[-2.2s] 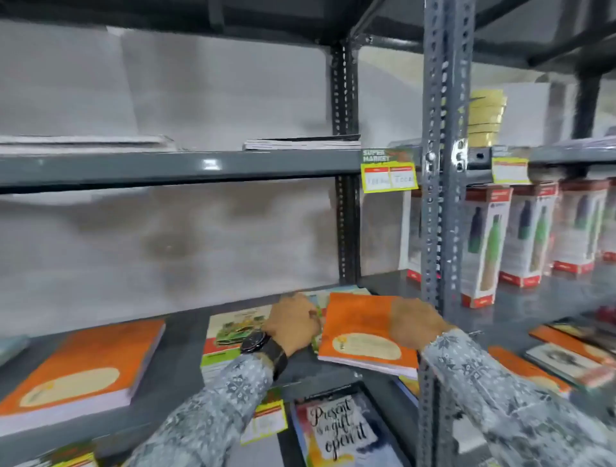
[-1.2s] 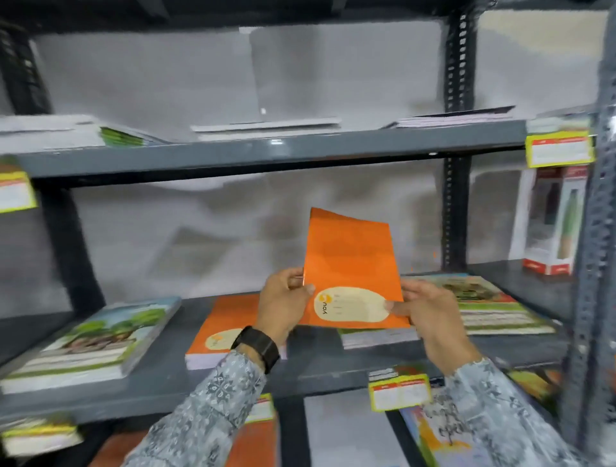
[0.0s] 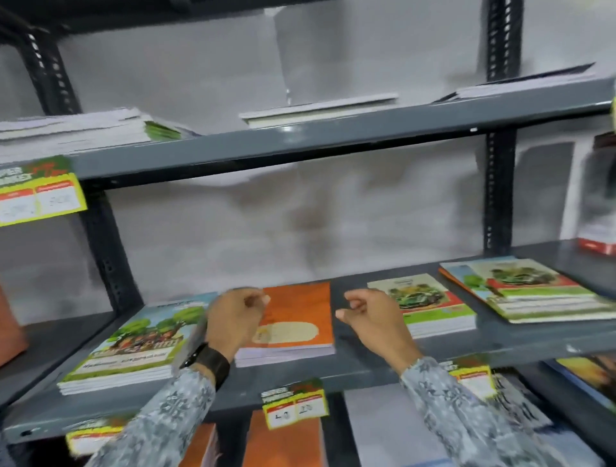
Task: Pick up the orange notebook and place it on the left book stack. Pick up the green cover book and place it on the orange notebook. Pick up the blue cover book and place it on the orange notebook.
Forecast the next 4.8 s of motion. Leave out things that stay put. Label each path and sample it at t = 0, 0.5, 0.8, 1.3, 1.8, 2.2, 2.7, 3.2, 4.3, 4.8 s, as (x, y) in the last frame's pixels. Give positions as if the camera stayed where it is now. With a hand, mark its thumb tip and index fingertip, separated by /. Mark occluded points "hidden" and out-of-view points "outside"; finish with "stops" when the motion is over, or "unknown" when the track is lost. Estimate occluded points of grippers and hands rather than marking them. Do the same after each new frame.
green car cover book: (523, 278) (503, 279) (502, 280) (490, 257) (315, 248) (203, 285) (339, 257) (414, 297) stops
blue cover book with trees: (529, 300) (529, 300) (529, 300) (529, 300) (529, 300) (529, 300) (529, 300) (529, 300) (448, 236) (210, 281)
left hand: (268, 297)/(268, 297) (510, 279)/(506, 281) (518, 274)/(492, 280) (496, 263)/(486, 261) (286, 269)/(281, 258) (154, 314)/(155, 307) (308, 283)/(305, 275) (407, 306)/(394, 308) (420, 260)/(431, 254) (155, 314)/(158, 316)
right hand: (337, 312)/(340, 299) (576, 272)/(567, 265) (578, 283)/(573, 278) (556, 267)/(556, 273) (339, 270)/(348, 260) (214, 301)/(222, 290) (364, 273)/(368, 263) (461, 299)/(461, 299) (490, 265)/(498, 242) (227, 305)/(236, 283)

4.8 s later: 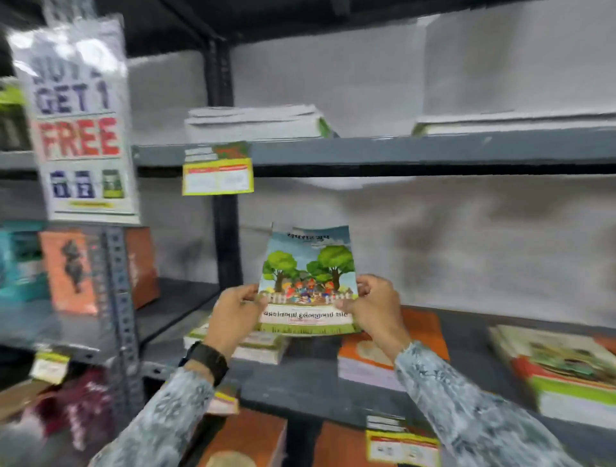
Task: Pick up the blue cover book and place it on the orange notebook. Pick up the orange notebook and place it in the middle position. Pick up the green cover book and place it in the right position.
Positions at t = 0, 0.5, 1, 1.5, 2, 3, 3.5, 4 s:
blue cover book with trees: (308, 279) (257, 312) (248, 313) stops
orange notebook: outside outside outside outside outside (401, 334) stops
left hand: (265, 299)/(267, 302) (210, 320)/(205, 328) (446, 268)/(448, 249) outside outside (367, 333)/(356, 327) (576, 398)/(542, 347) (559, 393)/(529, 355)
right hand: (333, 310)/(344, 290) (270, 328)/(288, 317) (525, 277)/(534, 258) outside outside (432, 354)/(447, 340) outside outside

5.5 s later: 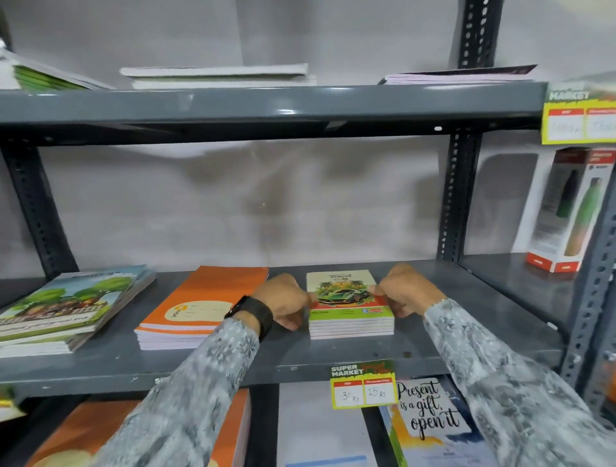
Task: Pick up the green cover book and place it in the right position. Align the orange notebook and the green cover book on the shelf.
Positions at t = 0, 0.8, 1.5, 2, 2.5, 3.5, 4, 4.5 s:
green car cover book: (346, 294) (381, 289) stops
left hand: (313, 298)/(310, 306) (155, 330)/(159, 304) (146, 328)/(145, 314) (148, 329)/(146, 314) (146, 328)/(144, 315) (164, 305)/(160, 321) (156, 307)/(155, 325) (118, 285)/(121, 310)
right hand: (372, 290)/(381, 293) (218, 337)/(230, 315) (235, 337)/(236, 319) (234, 332)/(237, 316) (233, 330)/(240, 314) (244, 300)/(244, 324) (244, 300)/(243, 323) (228, 280)/(230, 295)

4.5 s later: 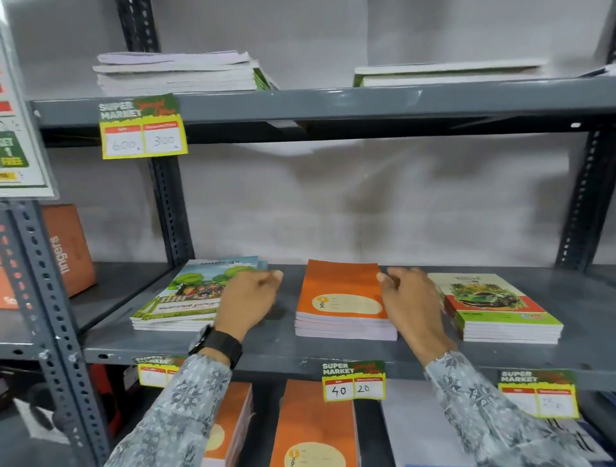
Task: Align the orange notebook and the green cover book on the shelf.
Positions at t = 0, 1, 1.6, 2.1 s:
left hand: (279, 272)/(279, 296) (140, 315)/(140, 299) (141, 315)/(140, 302) (157, 302)/(151, 306)
right hand: (382, 274)/(381, 289) (217, 321)/(219, 309) (217, 322)/(219, 312) (239, 300)/(237, 300)

